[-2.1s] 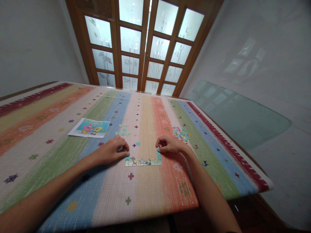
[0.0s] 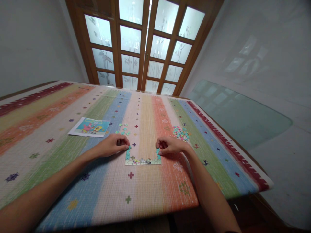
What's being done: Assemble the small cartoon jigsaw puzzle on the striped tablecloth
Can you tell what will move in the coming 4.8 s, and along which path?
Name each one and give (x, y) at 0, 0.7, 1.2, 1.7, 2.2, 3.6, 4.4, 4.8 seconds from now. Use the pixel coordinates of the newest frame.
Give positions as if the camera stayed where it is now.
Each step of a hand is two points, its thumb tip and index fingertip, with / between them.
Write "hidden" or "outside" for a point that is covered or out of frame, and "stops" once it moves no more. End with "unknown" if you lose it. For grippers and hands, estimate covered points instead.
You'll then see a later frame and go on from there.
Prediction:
left hand: (129, 147)/(127, 149) (129, 148)/(128, 149) (130, 147)/(128, 150) (130, 167)/(135, 145) (129, 166)/(135, 146) (130, 157)/(130, 152) (112, 134)/(116, 136) (118, 143)/(120, 143)
right hand: (160, 154)/(159, 150) (160, 152)/(159, 149) (159, 153)/(159, 149) (160, 162)/(156, 147) (159, 158)/(157, 148) (159, 158)/(157, 149) (158, 155)/(157, 150) (158, 154)/(158, 150)

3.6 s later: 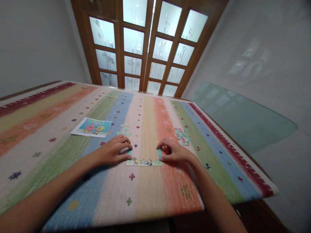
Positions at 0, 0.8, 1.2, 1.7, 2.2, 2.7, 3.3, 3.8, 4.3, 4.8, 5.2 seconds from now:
left hand: (132, 158)/(132, 153) (114, 135)/(117, 137) (119, 144)/(121, 144) (108, 148)/(110, 147) (110, 145)/(111, 145) (114, 137)/(117, 137) (119, 138)/(119, 136) (122, 137)/(123, 131) (116, 134)/(119, 129) (115, 134)/(118, 131) (115, 135)/(119, 133)

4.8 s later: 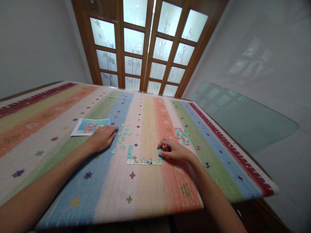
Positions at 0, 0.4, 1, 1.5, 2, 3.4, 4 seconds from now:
light green puzzle piece: (123, 147) (123, 147) (123, 147) (123, 147) (124, 146) (130, 145) (131, 146)
left hand: (115, 134)/(118, 130) (116, 135)/(119, 132) (122, 147)/(125, 146) (122, 147)/(124, 145) (122, 148)/(124, 148) (131, 143)/(130, 145) (132, 143)/(131, 145)

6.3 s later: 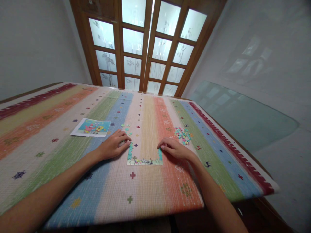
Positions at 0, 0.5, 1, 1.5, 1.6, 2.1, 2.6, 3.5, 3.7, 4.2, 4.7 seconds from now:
aqua puzzle piece: hidden (120, 134) (120, 134) (120, 134) (120, 134) (120, 135) (120, 135) (135, 140) (145, 153) (158, 141) (159, 145)
left hand: (130, 143)/(130, 144) (109, 140)/(112, 137) (110, 153)/(111, 148) (115, 152)/(117, 149) (116, 151)/(118, 149) (120, 138)/(121, 136) (121, 136)/(120, 137) (134, 141)/(135, 139) (142, 152)/(139, 151) (139, 148)/(137, 148) (137, 152)/(137, 151)
right hand: (161, 148)/(159, 150) (161, 150)/(161, 150) (161, 153)/(160, 149) (160, 151)/(160, 150) (160, 151)/(160, 150) (160, 150)/(160, 150) (159, 150)/(160, 150) (156, 144)/(156, 145) (147, 155)/(147, 153) (158, 142)/(157, 142) (159, 145)/(159, 145)

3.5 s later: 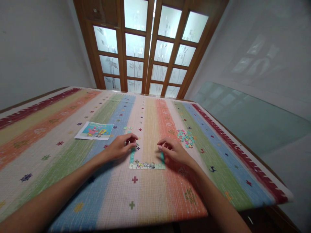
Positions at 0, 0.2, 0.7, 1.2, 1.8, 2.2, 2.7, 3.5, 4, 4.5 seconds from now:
aqua puzzle piece: (137, 143) (147, 156) (160, 144) (161, 148) stops
left hand: (136, 144)/(137, 142) (144, 156)/(141, 155) (141, 151)/(139, 152) (139, 155)/(139, 154) (138, 155)/(138, 156) (134, 149)/(135, 149) (135, 156)/(133, 149) (128, 139)/(127, 138) (121, 132)/(122, 132) (132, 138)/(129, 139)
right hand: (158, 148)/(158, 148) (149, 158)/(150, 157) (160, 145)/(159, 145) (161, 148)/(161, 148) (162, 148)/(161, 149) (162, 150)/(162, 148) (163, 163)/(161, 149) (162, 159)/(161, 149) (162, 154)/(161, 149) (161, 152)/(160, 145)

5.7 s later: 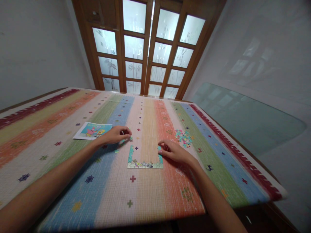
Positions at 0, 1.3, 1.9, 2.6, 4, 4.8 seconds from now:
green patterned puzzle piece: hidden (126, 145) (135, 141) (138, 140) stops
left hand: (130, 136)/(129, 138) (123, 145)/(121, 146) (132, 138)/(134, 140) (118, 141)/(119, 138) (123, 138)/(122, 138) (133, 146)/(133, 145)

